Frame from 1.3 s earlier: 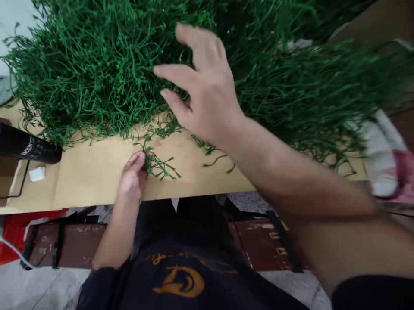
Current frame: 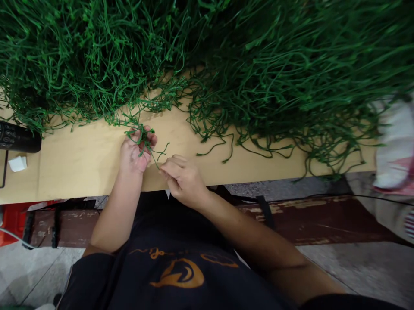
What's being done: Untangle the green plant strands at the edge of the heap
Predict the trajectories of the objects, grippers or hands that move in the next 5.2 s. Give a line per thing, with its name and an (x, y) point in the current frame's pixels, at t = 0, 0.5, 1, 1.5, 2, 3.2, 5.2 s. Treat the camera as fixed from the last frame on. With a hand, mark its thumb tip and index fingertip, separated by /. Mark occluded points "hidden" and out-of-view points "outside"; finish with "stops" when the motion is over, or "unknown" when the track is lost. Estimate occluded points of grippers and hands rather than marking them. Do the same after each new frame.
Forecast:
small tangled bunch of green strands: (143, 139) (141, 136) (139, 143) (140, 140) (146, 138) (132, 133) (135, 135)
left hand: (139, 128)/(141, 129) (140, 126)/(142, 128) (143, 128)/(140, 134) (142, 128)/(140, 132) (141, 125)/(144, 128) (129, 126)/(128, 118) (112, 109)/(130, 115)
right hand: (163, 170)/(161, 178) (164, 166)/(160, 172) (161, 177)/(154, 185) (163, 180)/(158, 190) (154, 159)/(154, 144) (162, 200)/(157, 206) (143, 246)/(147, 257)

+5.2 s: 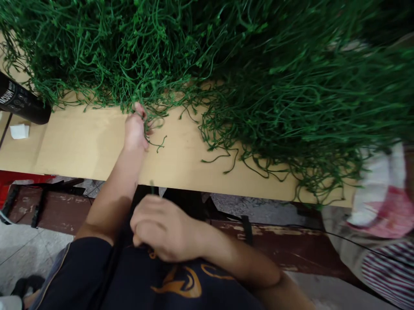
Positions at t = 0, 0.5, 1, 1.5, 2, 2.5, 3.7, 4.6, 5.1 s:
small tangled bunch of green strands: (147, 127) (156, 133) (154, 134) (155, 134) (170, 137) (160, 140) (171, 137) (156, 129) (161, 132)
single green strand with bud: hidden hidden hidden hidden hidden hidden (192, 123) (263, 129) hidden
left hand: (132, 96)/(147, 107) (145, 97)/(155, 106) (144, 99)/(153, 117) unknown
right hand: (141, 228)/(143, 239) (192, 142)/(206, 117) (167, 149)/(156, 145) (167, 153)/(160, 162) (198, 132)/(184, 131) (178, 135)/(173, 125) (181, 135)/(178, 133) (241, 130)/(225, 134) (166, 136)/(160, 129)

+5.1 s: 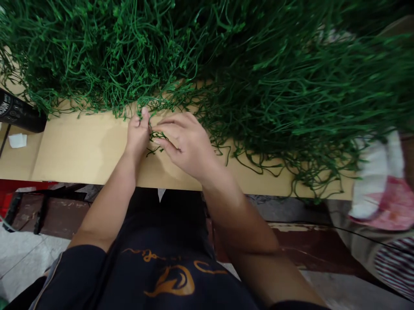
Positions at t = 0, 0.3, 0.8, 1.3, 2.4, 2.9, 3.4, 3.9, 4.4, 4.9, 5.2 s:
small tangled bunch of green strands: (152, 134) (152, 134) (151, 133) hidden (142, 131) (143, 129) (151, 132) (143, 130) (137, 128) (147, 145) (144, 143)
single green strand with bud: hidden (162, 135) (167, 144) (160, 188) hidden hidden hidden hidden hidden hidden hidden
single green strand with bud: hidden hidden hidden hidden (147, 138) (154, 229) hidden hidden hidden hidden hidden
single green strand with bud: hidden hidden hidden hidden hidden hidden hidden (149, 147) (136, 195) hidden hidden
right hand: (155, 138)/(149, 132) (163, 135)/(162, 135) (159, 146)/(158, 148) (166, 181)/(170, 191) (158, 136)/(154, 147) (167, 181)/(168, 197) unknown

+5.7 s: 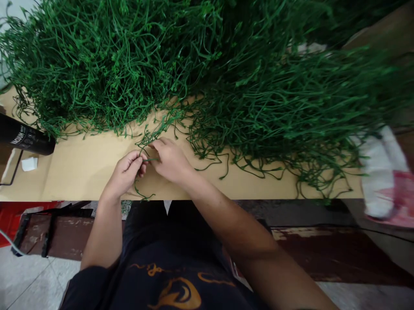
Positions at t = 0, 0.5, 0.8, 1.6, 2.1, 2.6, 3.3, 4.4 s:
small tangled bunch of green strands: (141, 162) (130, 160) (143, 147) (138, 150) stops
left hand: (143, 158)/(146, 162) (137, 159)/(136, 155) (145, 148)/(142, 151) (138, 133)/(138, 139) (138, 132)/(140, 139) (141, 132)/(144, 140) (140, 131)/(145, 141) (136, 125)/(146, 144)
right hand: (152, 157)/(149, 150) (147, 155)/(147, 145) (148, 157)/(147, 152) (146, 160)/(141, 166) (189, 141)/(185, 150) (195, 129)/(203, 119) (150, 155)/(150, 157) (173, 138)/(183, 116)

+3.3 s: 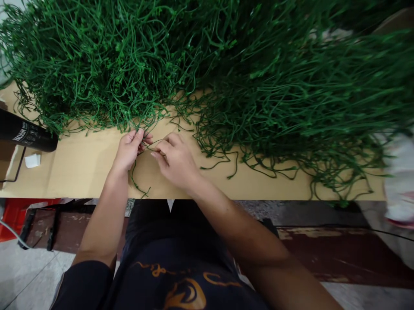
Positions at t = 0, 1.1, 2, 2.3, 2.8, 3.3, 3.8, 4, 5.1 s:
left hand: (143, 127)/(149, 137) (139, 120)/(150, 140) (150, 128)/(148, 142) (146, 124)/(143, 141) (136, 119)/(137, 137) (141, 122)/(140, 142) (150, 130)/(146, 148) (153, 130)/(149, 148) (154, 129)/(151, 141)
right hand: (154, 152)/(154, 155) (179, 135)/(190, 111) (152, 130)/(154, 139) (149, 145)/(149, 156) (140, 184)/(134, 191) (282, 79)/(318, 38) (149, 140)/(155, 131) (154, 139)/(158, 133) (159, 148)/(162, 158)

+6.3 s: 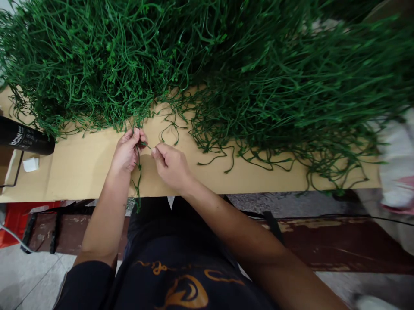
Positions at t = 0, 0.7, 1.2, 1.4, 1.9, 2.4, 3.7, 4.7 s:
small tangled bunch of green strands: (139, 150) (141, 150) (142, 152) (140, 151) (144, 154) (154, 152) (150, 146) (155, 139)
left hand: (140, 129)/(141, 134) (138, 129)/(140, 134) (136, 130)/(138, 136) (136, 128)/(138, 134) (145, 125)/(148, 138) (159, 132)/(161, 140) (152, 130)/(151, 138) (157, 130)/(151, 143)
right hand: (151, 150)/(155, 160) (151, 155)/(154, 165) (150, 166)/(156, 179) (154, 165)/(159, 178) (161, 156)/(155, 165) (170, 166)/(168, 179) (158, 139)/(152, 144) (158, 140)/(157, 131)

